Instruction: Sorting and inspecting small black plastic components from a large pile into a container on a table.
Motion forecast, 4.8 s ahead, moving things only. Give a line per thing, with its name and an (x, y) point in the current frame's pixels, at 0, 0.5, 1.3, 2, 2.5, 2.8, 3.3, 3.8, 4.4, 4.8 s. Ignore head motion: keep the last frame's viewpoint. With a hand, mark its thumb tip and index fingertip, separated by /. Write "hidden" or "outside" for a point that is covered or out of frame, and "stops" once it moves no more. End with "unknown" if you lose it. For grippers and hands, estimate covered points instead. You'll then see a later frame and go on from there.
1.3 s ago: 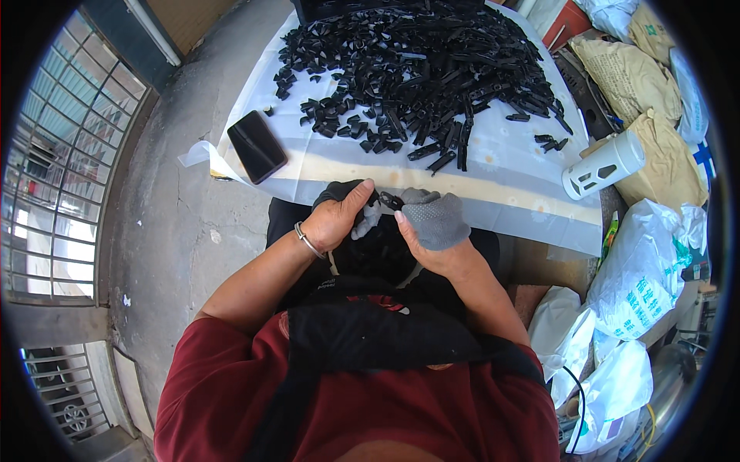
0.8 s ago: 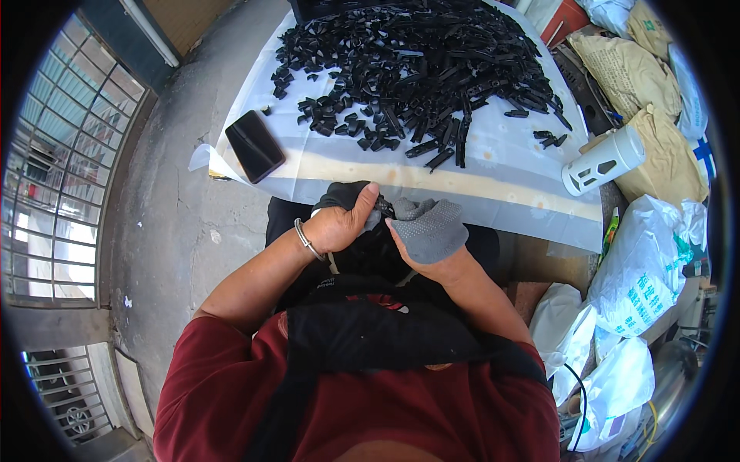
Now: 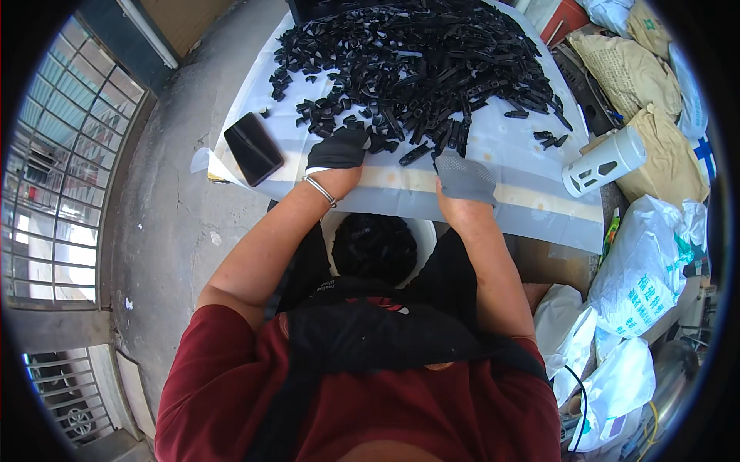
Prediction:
long black plastic piece: (438, 155) (394, 183) (390, 195) (387, 206) hidden hidden hidden hidden hidden hidden
long black plastic piece: (414, 155) (414, 155) (414, 155) (414, 155) (404, 159) (404, 166) (387, 202) (391, 205) hidden hidden
long black plastic piece: (461, 148) (461, 148) (461, 148) (461, 148) (461, 148) (461, 148) (461, 148) (461, 148) (448, 159) (440, 166)
small black plastic clip: (365, 143) (368, 160) (374, 194) hidden hidden hidden hidden hidden hidden hidden
small black plastic clip: (377, 146) (377, 146) (377, 146) (377, 146) (377, 147) (377, 169) hidden hidden hidden hidden
small black plastic clip: (392, 146) (392, 146) (392, 146) (392, 146) (392, 146) (392, 146) (392, 146) (392, 146) (394, 147) (390, 166)
left hand: (357, 148)/(363, 136) (355, 162)/(352, 154) (368, 179)/(379, 196) (380, 191)/(378, 203) (375, 146)/(367, 134) (368, 166)/(360, 156) (376, 184)/(389, 197) (386, 189)/(378, 203) (390, 152)/(391, 140) (373, 161)/(380, 149)
right hand: (437, 177)/(442, 165) (398, 197)/(404, 184) (389, 212)/(396, 197) (388, 221)/(386, 207) (423, 158)/(420, 150) (410, 183)/(411, 169) (386, 209)/(395, 194) (391, 217)/(393, 206) (449, 150)/(461, 148) (436, 180)/(443, 170)

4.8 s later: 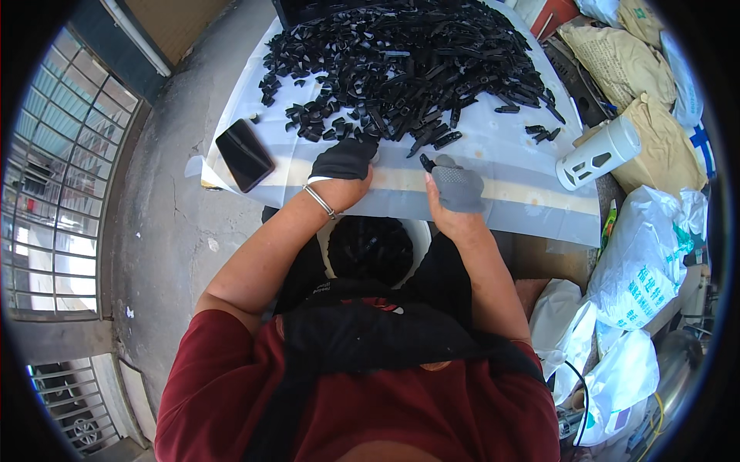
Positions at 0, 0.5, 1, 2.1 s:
long black plastic piece: (429, 165) (385, 201) (388, 214) hidden
small black plastic clip: (379, 167) (373, 196) hidden hidden
left hand: (363, 162)/(371, 150) (368, 196)/(373, 182) (373, 215)/(380, 201) (357, 159)/(349, 151)
right hand: (427, 179)/(434, 169) (385, 214)/(385, 193) (374, 235)/(380, 211) (414, 182)/(413, 170)

